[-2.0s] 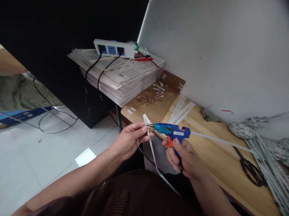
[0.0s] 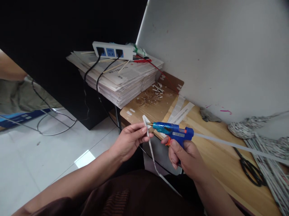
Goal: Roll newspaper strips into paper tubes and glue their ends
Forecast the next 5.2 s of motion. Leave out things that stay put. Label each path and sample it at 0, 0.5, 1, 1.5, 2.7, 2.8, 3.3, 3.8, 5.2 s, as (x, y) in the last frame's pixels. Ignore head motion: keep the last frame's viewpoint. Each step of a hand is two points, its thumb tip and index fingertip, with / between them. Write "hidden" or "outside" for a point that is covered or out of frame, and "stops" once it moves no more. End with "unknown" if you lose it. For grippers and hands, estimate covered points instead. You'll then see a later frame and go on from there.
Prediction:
blue hot glue gun: (175, 133) (174, 130) (173, 136) (170, 140) (174, 139) (174, 139) (166, 116) (151, 103) (150, 107)
rolled newspaper tube: (154, 164) (155, 165) (154, 163) (154, 165) (153, 164) (153, 164) (149, 164) (143, 159) (189, 159)
left hand: (149, 129)/(150, 126) (150, 131)/(151, 128) (148, 128)/(149, 124) (148, 130)/(149, 128) (145, 129)/(145, 127) (146, 129)/(145, 127) (141, 128)/(140, 126) (135, 126)/(134, 124) (169, 137)/(166, 133)
right hand: (170, 138)/(163, 142) (170, 136)/(161, 139) (166, 143)/(160, 142) (162, 146)/(159, 141) unknown

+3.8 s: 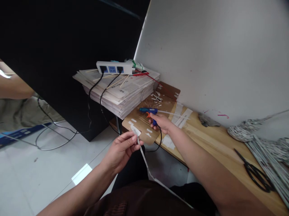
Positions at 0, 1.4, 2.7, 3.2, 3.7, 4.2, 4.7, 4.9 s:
rolled newspaper tube: (148, 170) (192, 167) (187, 164) (182, 163) (186, 177) (197, 191) (212, 212) outside
left hand: (138, 137)/(137, 135) (171, 146)/(168, 142) (162, 148)/(166, 145) (163, 148)/(164, 147) (169, 149)/(169, 149) (178, 156)/(176, 153) (188, 162)/(187, 162) (190, 164)/(191, 162)
right hand: (149, 113)/(150, 118) (181, 158)/(180, 165) (181, 160)/(179, 166) (178, 159)/(173, 166) (176, 161)/(171, 171) (182, 169)/(175, 177) (195, 178)/(186, 192) (202, 183)/(191, 196)

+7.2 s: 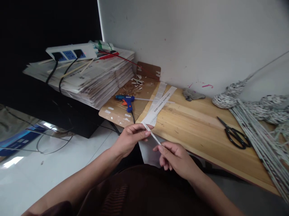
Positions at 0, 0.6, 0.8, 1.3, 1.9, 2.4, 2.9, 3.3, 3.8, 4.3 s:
blue hot glue gun: (128, 100) (128, 100) (128, 100) (129, 99) (153, 123) (165, 126) (168, 129) (166, 125) (163, 122) (162, 122)
rolled newspaper tube: (166, 151) (141, 149) (133, 149) (120, 142) (130, 150) (141, 154) (144, 155) (143, 155) stops
left hand: (151, 133)/(152, 128) (125, 122)/(127, 119) (116, 119)/(119, 116) (108, 116)/(111, 113) (125, 116)/(125, 112) (134, 118)/(134, 114) (138, 120)/(137, 115) (135, 119)/(136, 115) (134, 120)/(133, 116) (133, 121)/(133, 117)
right hand: (159, 146)/(154, 152) (136, 120)/(136, 124) (126, 102)/(133, 107) (125, 107)/(128, 106) (141, 134)/(140, 131) (155, 137)/(152, 132) (156, 140)/(152, 133) (157, 137)/(153, 135) (155, 133)/(152, 135) (155, 132)/(151, 135)

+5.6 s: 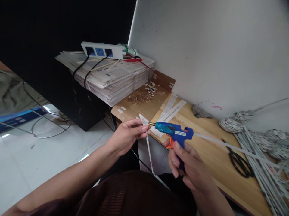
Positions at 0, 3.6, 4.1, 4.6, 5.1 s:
blue hot glue gun: (176, 133) (172, 132) (149, 104) (146, 103) (146, 105)
rolled newspaper tube: (151, 164) (145, 163) (134, 157) (143, 156) (162, 146)
left hand: (149, 127)/(147, 124) (143, 127)/(144, 123) (132, 123)/(132, 120) (136, 123)/(135, 119) (148, 126)/(147, 123)
right hand: (173, 140)/(165, 145) (162, 141)/(159, 137) (148, 103)/(143, 108) (143, 103)/(143, 107) (150, 135)/(149, 136)

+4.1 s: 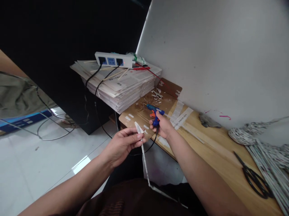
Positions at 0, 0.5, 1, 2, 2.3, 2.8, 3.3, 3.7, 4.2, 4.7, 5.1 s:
rolled newspaper tube: (147, 173) (156, 172) (176, 161) (193, 183) (188, 176) (192, 192) (185, 194) (180, 193) (179, 175) (199, 201) (206, 212)
left hand: (144, 135)/(143, 131) (148, 134)/(146, 130) (161, 139)/(159, 136) (175, 151)/(170, 150) (180, 157)/(174, 156) (182, 160)/(174, 158) (176, 157)/(171, 155) (177, 173)/(172, 170) (169, 153)/(166, 152) (185, 167)/(183, 161) (192, 173)/(186, 171)
right hand: (156, 111)/(151, 116) (152, 112)/(151, 116) (163, 148)/(161, 149) (176, 158)/(170, 165) (175, 160)/(171, 157) (178, 157)/(175, 144) (136, 139)/(142, 149) (164, 56)/(144, 65) (168, 163)/(162, 167) (188, 181)/(172, 191) (195, 190)/(181, 200)

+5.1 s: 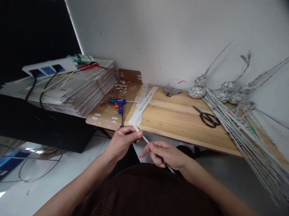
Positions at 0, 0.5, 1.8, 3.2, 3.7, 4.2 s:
rolled newspaper tube: (157, 154) (160, 153) (168, 144) (267, 134) (242, 121) hidden
left hand: (143, 133)/(140, 134) (143, 132)/(144, 127) (152, 120)/(149, 120) unknown
right hand: (148, 144)/(142, 156) (152, 138)/(146, 151) (167, 140)/(160, 152) (254, 119)/(249, 122) (232, 113)/(233, 116) (187, 116)/(185, 114)

